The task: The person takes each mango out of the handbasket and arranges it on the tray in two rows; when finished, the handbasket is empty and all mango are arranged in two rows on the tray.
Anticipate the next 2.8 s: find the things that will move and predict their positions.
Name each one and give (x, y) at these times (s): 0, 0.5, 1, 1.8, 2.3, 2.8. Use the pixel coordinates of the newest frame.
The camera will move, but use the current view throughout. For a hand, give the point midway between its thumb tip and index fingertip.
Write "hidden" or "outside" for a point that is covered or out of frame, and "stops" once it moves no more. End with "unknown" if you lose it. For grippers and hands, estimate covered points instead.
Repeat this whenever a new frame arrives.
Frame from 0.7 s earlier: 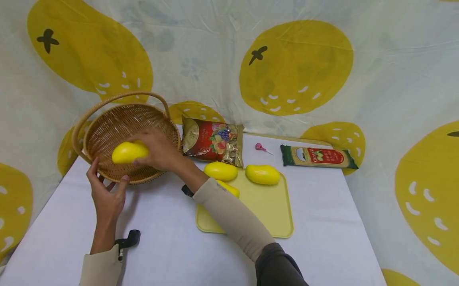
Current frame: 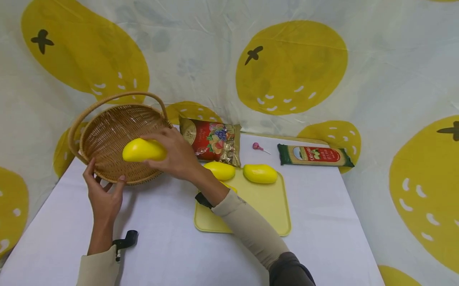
yellow mango: (143, 151) (160, 156) (183, 162) (224, 169) (249, 179) (259, 189)
left hand: (112, 167) (112, 167) (111, 167) (111, 167) (109, 165) (105, 161)
right hand: (146, 150) (163, 155) (186, 162) (227, 169) (251, 179) (262, 187)

